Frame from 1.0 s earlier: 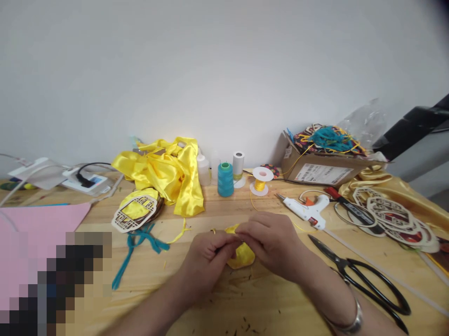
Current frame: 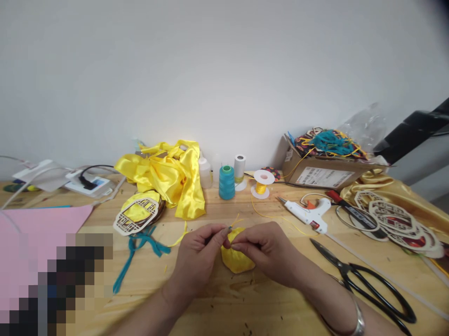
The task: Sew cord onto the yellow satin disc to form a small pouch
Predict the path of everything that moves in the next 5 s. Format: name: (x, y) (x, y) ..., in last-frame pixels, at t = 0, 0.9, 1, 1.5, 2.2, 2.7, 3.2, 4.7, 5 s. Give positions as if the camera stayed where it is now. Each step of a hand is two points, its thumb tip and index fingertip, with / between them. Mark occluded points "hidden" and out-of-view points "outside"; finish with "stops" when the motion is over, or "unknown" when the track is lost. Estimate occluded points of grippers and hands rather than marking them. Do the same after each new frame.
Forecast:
teal tassel with yellow cord ends: (230, 229) (241, 244) (243, 247) (232, 231) (233, 232) (239, 241) (232, 229) (232, 232) (242, 247)
left hand: (228, 230)/(230, 241) (241, 248)/(246, 262) (242, 250)/(245, 268) (231, 230)/(231, 245) (231, 233)/(233, 245) (237, 243)/(237, 260) (229, 229)/(230, 245) (234, 234)/(239, 236) (242, 247)/(248, 253)
right hand: (236, 244)/(230, 252) (245, 236)/(240, 240) (243, 236)/(240, 240) (239, 236)/(235, 245) (239, 246)/(240, 253) (244, 232)/(241, 237) (237, 241)/(232, 250) (239, 249)/(235, 251) (243, 236)/(240, 243)

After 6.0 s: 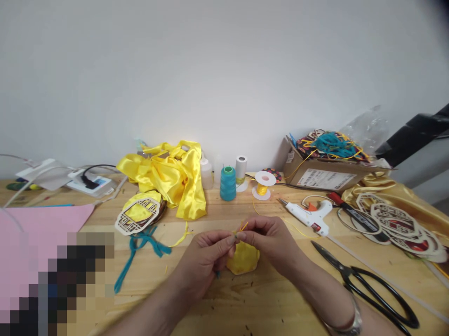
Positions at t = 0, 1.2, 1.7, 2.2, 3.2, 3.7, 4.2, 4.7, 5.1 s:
teal tassel with yellow cord ends: (236, 236) (236, 235) (234, 232) (233, 231) (230, 231) (232, 232) (245, 249) (229, 228) (231, 231)
left hand: (236, 238)/(236, 253) (232, 238)/(237, 250) (231, 236)/(233, 247) (230, 235)/(233, 245) (229, 234)/(235, 235) (232, 236)/(239, 237) (242, 248)/(244, 261) (229, 231)/(231, 239) (230, 232)/(235, 235)
right hand: (237, 235)/(242, 238) (240, 234)/(240, 240) (240, 235)/(237, 240) (237, 239)/(234, 246) (238, 247)/(234, 255) (240, 246)/(236, 255) (244, 234)/(241, 239) (238, 243)/(233, 249) (240, 248)/(235, 255)

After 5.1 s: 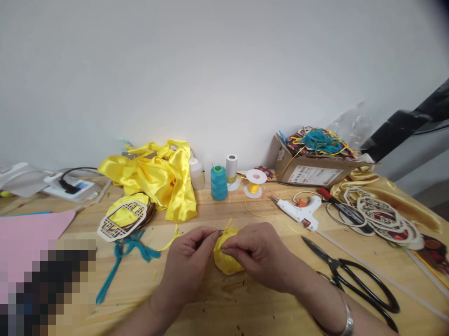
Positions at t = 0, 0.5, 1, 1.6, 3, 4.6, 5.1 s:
teal tassel with yellow cord ends: (221, 231) (237, 252) (222, 231) (222, 233) (221, 229) (212, 221) (210, 215)
left hand: (220, 233)/(225, 236) (232, 253)/(236, 267) (219, 235)/(222, 243) (220, 235)/(226, 238) (218, 232)/(221, 244) (212, 225)/(216, 224) (211, 219)/(214, 219)
right hand: (229, 249)/(225, 256) (235, 236)/(231, 240) (229, 242)/(225, 251) (229, 247)/(230, 258) (233, 246)/(225, 256) (367, 255)/(363, 262) (361, 286)/(347, 274)

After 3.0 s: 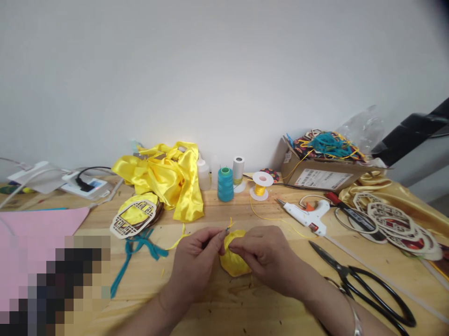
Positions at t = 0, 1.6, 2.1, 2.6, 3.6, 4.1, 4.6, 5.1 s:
teal tassel with yellow cord ends: (228, 231) (220, 222) (218, 216) (217, 213) (219, 219) (215, 219) (210, 218) (210, 217)
large black scissors: (358, 281) (358, 281) (354, 283) (354, 284) (354, 286) (276, 247) (252, 239) (281, 241)
left hand: (226, 233)/(228, 245) (221, 225)/(223, 225) (219, 220)/(222, 220) (219, 221)/(222, 220) (221, 224)/(224, 224) (216, 222)/(218, 223) (212, 221)/(212, 222) (211, 221)/(213, 222)
right hand: (240, 248)/(232, 257) (380, 263)/(375, 270) (372, 296)/(357, 282) unknown

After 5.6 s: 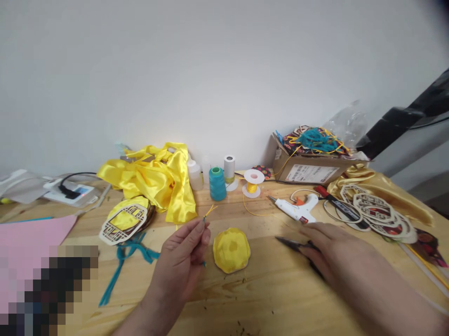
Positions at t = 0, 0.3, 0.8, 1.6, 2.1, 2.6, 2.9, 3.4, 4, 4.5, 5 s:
teal tassel with yellow cord ends: (205, 219) (215, 217) (215, 219) (230, 233) (230, 233) (232, 234) (230, 233) (226, 230) (229, 238) stops
left hand: (207, 225)/(211, 226) (217, 221)/(220, 230) (218, 221)/(221, 232) (231, 231)/(232, 246) (231, 232)/(234, 241) (231, 234)/(235, 243) (230, 232)/(233, 242) (225, 229)/(227, 235) (234, 239)/(235, 251) (232, 234)/(230, 249) (230, 233)/(221, 252)
right hand: (303, 249)/(293, 239) (228, 256)/(208, 230) (232, 248)/(227, 254) (234, 234)/(237, 241) (231, 239)/(234, 248) (231, 240)/(233, 249) (231, 242)/(232, 251) (236, 262)/(241, 276) (238, 239)/(230, 244) (248, 220)/(241, 222) (236, 251)/(228, 252)

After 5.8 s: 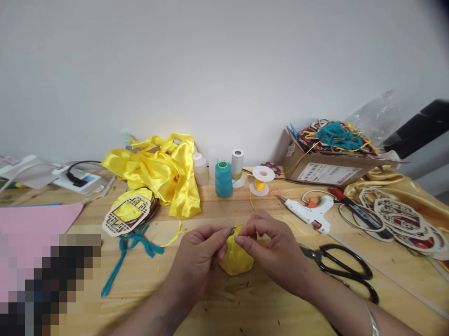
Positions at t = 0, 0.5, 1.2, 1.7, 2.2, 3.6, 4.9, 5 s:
left hand: (233, 227)/(234, 238) (236, 229)/(236, 241) (236, 236)/(240, 243) (237, 239)/(242, 249) (236, 238)/(242, 241) (231, 232)/(234, 243) (232, 232)/(232, 250) (234, 232)/(232, 254)
right hand: (241, 238)/(241, 245) (242, 239)/(243, 248) (239, 236)/(243, 242) (238, 235)/(237, 228) (238, 249)/(239, 260) (213, 310)/(219, 310) (247, 244)/(237, 236) (246, 235)/(236, 223)

